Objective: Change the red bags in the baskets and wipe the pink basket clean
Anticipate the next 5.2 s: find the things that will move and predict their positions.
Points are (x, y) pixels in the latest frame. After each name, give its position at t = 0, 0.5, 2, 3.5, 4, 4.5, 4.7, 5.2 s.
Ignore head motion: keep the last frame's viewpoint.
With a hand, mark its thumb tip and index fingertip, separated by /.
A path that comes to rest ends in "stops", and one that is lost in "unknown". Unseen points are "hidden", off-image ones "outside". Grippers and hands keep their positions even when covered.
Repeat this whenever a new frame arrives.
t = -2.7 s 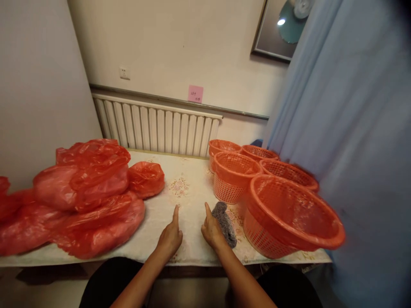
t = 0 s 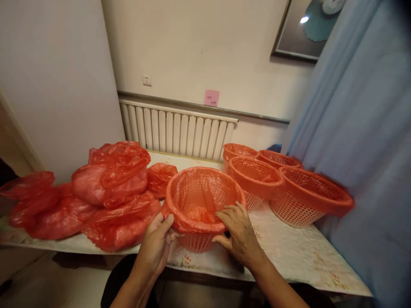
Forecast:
pink perforated plastic basket: (204, 208) (193, 224) stops
thin red plastic liner bag: (205, 199) (211, 198) (207, 189) (191, 157) (218, 152) (222, 149) (213, 147) (221, 190)
left hand: (177, 213)/(178, 210) (195, 188)/(190, 193) (181, 183)/(174, 186) (188, 157)/(190, 158) (211, 166)/(211, 159) (208, 178)/(210, 164) (196, 180)/(203, 166) (207, 187)/(215, 173)
right hand: (215, 232)/(215, 215) (221, 229)/(216, 218) (248, 185)/(244, 181) (226, 161)/(234, 146) (222, 165)/(218, 165) (211, 173)/(210, 166) (219, 179)/(219, 162) (219, 183)/(217, 186)

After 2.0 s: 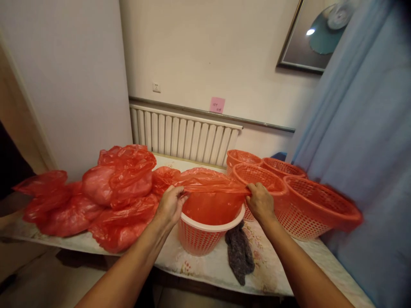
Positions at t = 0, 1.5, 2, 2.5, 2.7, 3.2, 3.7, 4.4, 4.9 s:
thin red plastic liner bag: (211, 195) (196, 163) (222, 159) (225, 156) (216, 155) (220, 198) (220, 205) (222, 213) (141, 266)
left hand: (185, 188)/(179, 191) (193, 164)/(195, 164) (216, 174)/(215, 166) (212, 185)/(214, 171) (200, 186)/(207, 173) (212, 194)/(220, 181) (218, 196)/(221, 184) (181, 202)/(178, 175) (138, 181)/(120, 159)
right hand: (252, 194)/(247, 189) (230, 168)/(238, 154) (226, 173)/(222, 172) (215, 180)/(214, 173) (223, 186)/(223, 170) (223, 191)/(221, 193) (218, 191)/(214, 183) (216, 208)/(216, 205) (139, 267)/(132, 270)

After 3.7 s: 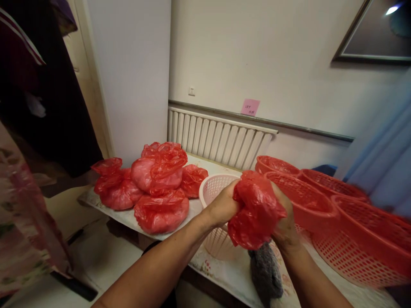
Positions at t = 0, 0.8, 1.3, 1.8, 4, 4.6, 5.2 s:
thin red plastic liner bag: (256, 210) (259, 219) (175, 249) hidden hidden hidden hidden
filled red plastic bag: (157, 171) (157, 171) (157, 171) (158, 163) (129, 142) (227, 161) (247, 205)
left hand: (254, 201)/(257, 188) (213, 199)/(211, 173) (172, 173)/(160, 152) (152, 151)/(153, 150) (117, 126)/(113, 122) (202, 135)/(203, 127) (233, 189)/(240, 183)
right hand: (255, 195)/(250, 186) (253, 212)/(252, 210) (174, 249)/(168, 250) unknown

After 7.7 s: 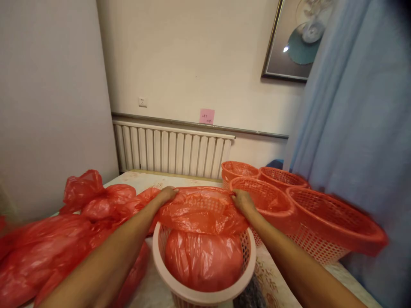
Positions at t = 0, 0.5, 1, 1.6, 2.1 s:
filled red plastic bag: (203, 240) (203, 243) (204, 244) (206, 249) (206, 248)
right hand: (232, 196)/(230, 197) (226, 214)/(229, 221) (261, 227)/(258, 225) (254, 242)/(251, 248) (242, 267)/(251, 265)

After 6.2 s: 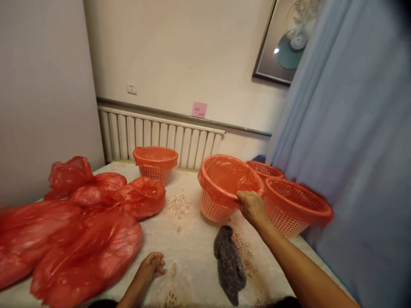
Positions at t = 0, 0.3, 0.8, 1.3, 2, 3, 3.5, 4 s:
pink perforated plastic basket: (228, 188) (205, 227) (202, 236) (200, 234) (201, 241) stops
thin red plastic liner bag: (230, 178) (208, 212) (204, 225) (201, 223) (204, 215) (202, 217) (200, 211) (197, 208)
left hand: (166, 254)/(164, 256) (156, 237)/(161, 240) (160, 241)/(158, 238) (171, 252)/(172, 242) (174, 228)/(168, 232) (171, 219)/(171, 216) (162, 196)/(157, 195) (164, 194)/(163, 189)
right hand: (239, 198)/(239, 202) (225, 233)/(227, 244) (227, 254)/(224, 236) (237, 235)/(236, 234) (245, 211)/(247, 216) (223, 204)/(225, 206) (231, 192)/(235, 197) (222, 186)/(220, 183)

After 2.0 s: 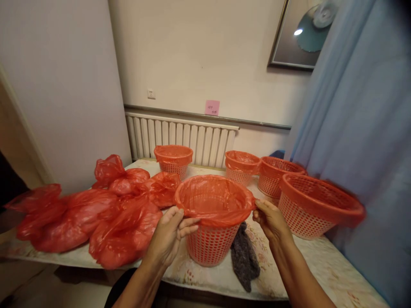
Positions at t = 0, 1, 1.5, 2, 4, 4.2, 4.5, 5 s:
thin red plastic liner bag: (214, 200) (213, 204) (210, 198) (209, 197) (231, 185) (197, 172) (210, 206) (204, 187)
left hand: (188, 210)/(184, 213) (186, 205)/(187, 203) (179, 184)/(174, 184) (180, 184)/(179, 179) (258, 241)/(286, 222) (242, 213)/(234, 170) (221, 201)/(221, 177) (205, 207)/(201, 171)
right hand: (255, 201)/(257, 206) (234, 195)/(235, 197) (242, 184)/(246, 189) (233, 179)/(232, 176) unknown

